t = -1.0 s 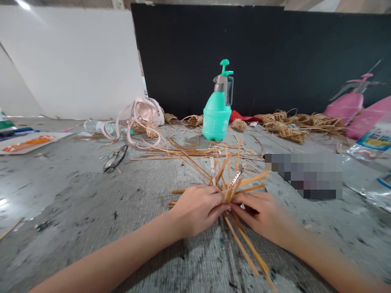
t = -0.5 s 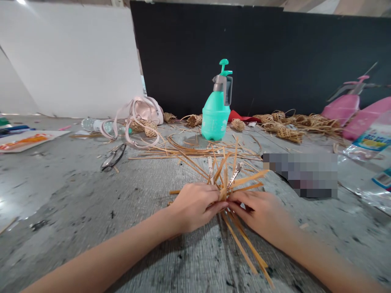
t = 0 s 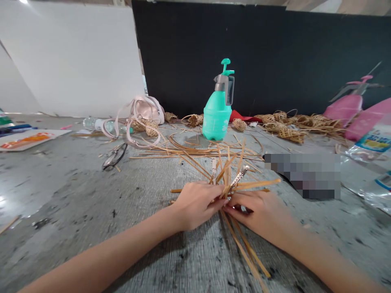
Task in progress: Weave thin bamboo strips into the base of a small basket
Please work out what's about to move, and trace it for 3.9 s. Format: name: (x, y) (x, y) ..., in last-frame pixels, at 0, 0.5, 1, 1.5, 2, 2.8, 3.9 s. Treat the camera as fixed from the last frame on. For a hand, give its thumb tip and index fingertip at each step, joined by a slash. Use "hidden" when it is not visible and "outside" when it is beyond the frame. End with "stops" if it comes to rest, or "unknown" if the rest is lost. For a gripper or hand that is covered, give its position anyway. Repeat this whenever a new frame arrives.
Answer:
left hand: (226, 201)/(216, 206) (228, 209)/(221, 209) (214, 219)/(217, 221) (216, 219)/(228, 212) (214, 229)/(229, 226) (214, 228)/(231, 225) (211, 210)/(218, 212)
right hand: (230, 206)/(228, 209) (230, 207)/(228, 209) (235, 210)/(233, 217) (244, 219)/(232, 223) (247, 223)/(241, 226) (253, 225)/(236, 227) (224, 209)/(219, 219)

